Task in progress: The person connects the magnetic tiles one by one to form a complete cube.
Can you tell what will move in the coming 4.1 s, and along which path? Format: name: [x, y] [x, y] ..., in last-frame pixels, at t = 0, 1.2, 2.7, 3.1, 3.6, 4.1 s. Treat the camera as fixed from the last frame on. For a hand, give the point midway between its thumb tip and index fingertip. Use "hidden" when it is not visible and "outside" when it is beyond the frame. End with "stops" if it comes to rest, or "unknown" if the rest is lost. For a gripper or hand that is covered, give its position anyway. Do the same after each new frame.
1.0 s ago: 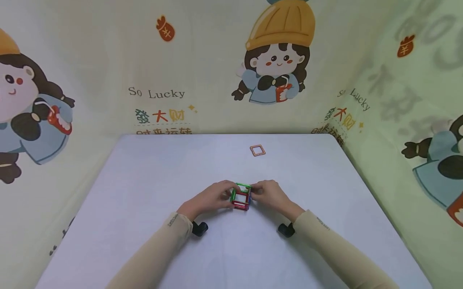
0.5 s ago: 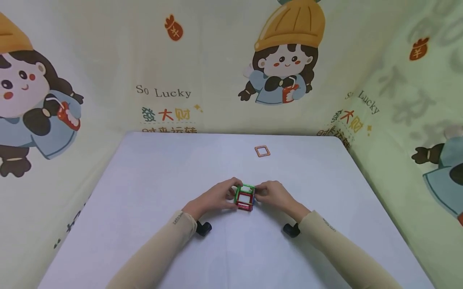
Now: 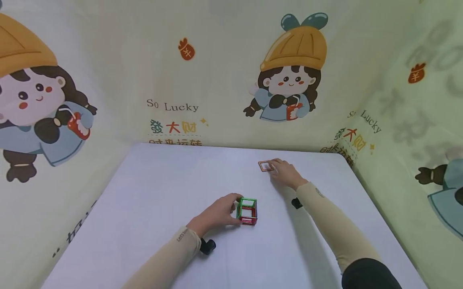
orange square magnetic tile: [265, 166] [269, 168] [251, 199] [247, 207] stops
right hand: [271, 170] [273, 172] [252, 202] [249, 210] [247, 213] [246, 213]

